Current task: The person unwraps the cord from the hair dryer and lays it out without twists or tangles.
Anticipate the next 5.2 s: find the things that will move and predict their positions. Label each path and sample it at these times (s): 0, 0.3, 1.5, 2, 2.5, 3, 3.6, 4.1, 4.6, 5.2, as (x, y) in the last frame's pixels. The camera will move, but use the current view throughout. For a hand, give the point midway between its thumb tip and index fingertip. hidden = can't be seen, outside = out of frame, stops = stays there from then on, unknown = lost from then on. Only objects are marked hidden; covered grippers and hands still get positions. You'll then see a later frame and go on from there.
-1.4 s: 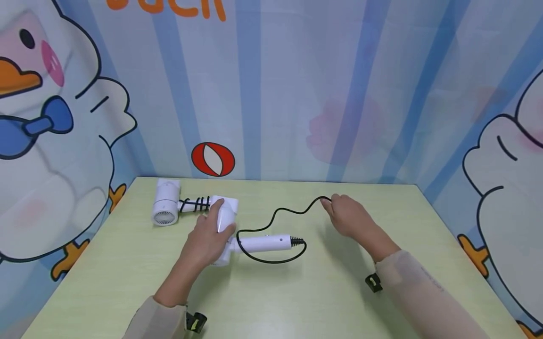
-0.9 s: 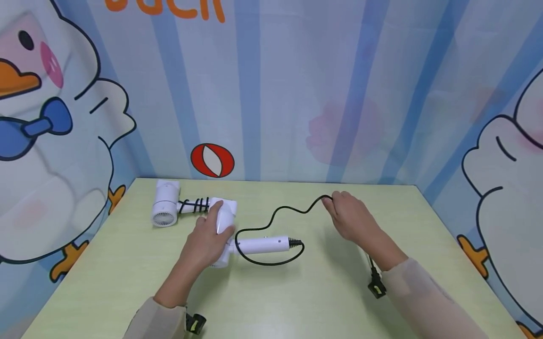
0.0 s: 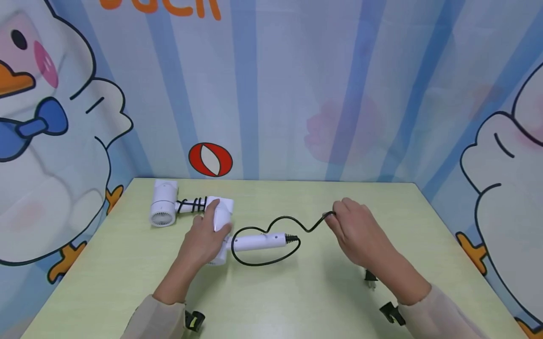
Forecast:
white hair dryer with black cord: (231, 242) (231, 241) (227, 240) (227, 240) (226, 241) (225, 240) (224, 243) (235, 241) (243, 232) (238, 223)
left hand: (226, 208) (227, 208) (222, 207) (223, 207) (222, 208) (220, 208) (221, 210) (232, 208) (239, 201) (234, 195)
right hand: (329, 218) (329, 224) (355, 241) (380, 265) (392, 297) (396, 285) (413, 248) (407, 219) (405, 208) (395, 200)

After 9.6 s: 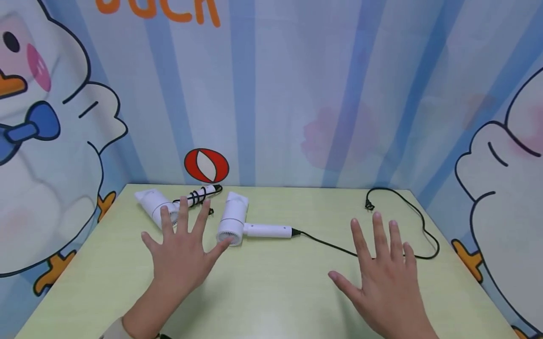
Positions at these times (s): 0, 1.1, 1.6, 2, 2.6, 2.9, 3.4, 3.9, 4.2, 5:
white hair dryer with black cord: (172, 207) (177, 201) (170, 211) (158, 225) (148, 256) (149, 270) (164, 286) (205, 291) (231, 294) (266, 295)
left hand: (222, 216) (178, 190) (173, 197) (162, 211) (152, 237) (154, 248) (169, 262) (209, 267) (233, 270) (261, 270)
right hand: (335, 240) (343, 255) (343, 260) (342, 265) (340, 267) (341, 268) (335, 268) (339, 268) (336, 268) (325, 274)

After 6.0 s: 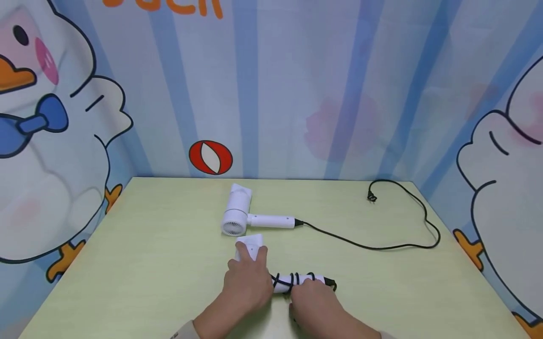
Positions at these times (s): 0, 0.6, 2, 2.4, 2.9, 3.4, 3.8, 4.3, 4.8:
white hair dryer with black cord: (272, 282) (261, 275) (251, 276) (252, 275) (249, 262) (248, 257) (245, 253) (240, 250) (236, 245)
left hand: (263, 255) (257, 246) (246, 241) (248, 238) (246, 228) (245, 224) (243, 220) (238, 217) (234, 213)
right hand: (295, 295) (317, 292) (328, 265) (323, 256) (314, 238) (317, 238) (317, 256) (316, 274) (314, 275)

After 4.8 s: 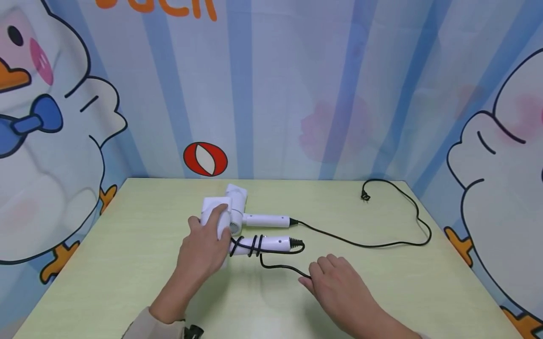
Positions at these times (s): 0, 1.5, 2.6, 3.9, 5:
right hand: (308, 272) (319, 249) (320, 220) (315, 217) (312, 233)

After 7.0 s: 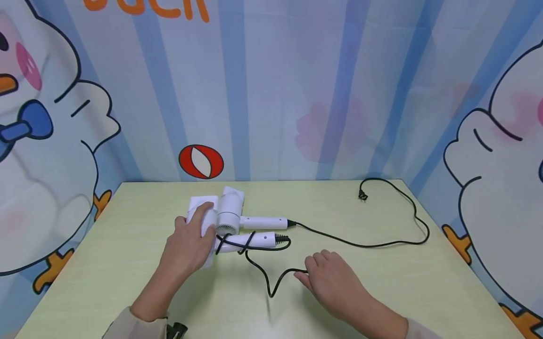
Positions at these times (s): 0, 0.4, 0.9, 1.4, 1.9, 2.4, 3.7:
white hair dryer with black cord: (216, 243) (216, 243) (216, 242) (217, 245) (218, 247) (218, 248) (218, 256)
left hand: (216, 211) (216, 211) (215, 211) (217, 213) (218, 215) (219, 216) (219, 222)
right hand: (304, 268) (306, 267) (310, 256) (311, 245) (310, 235) (312, 228) (313, 209)

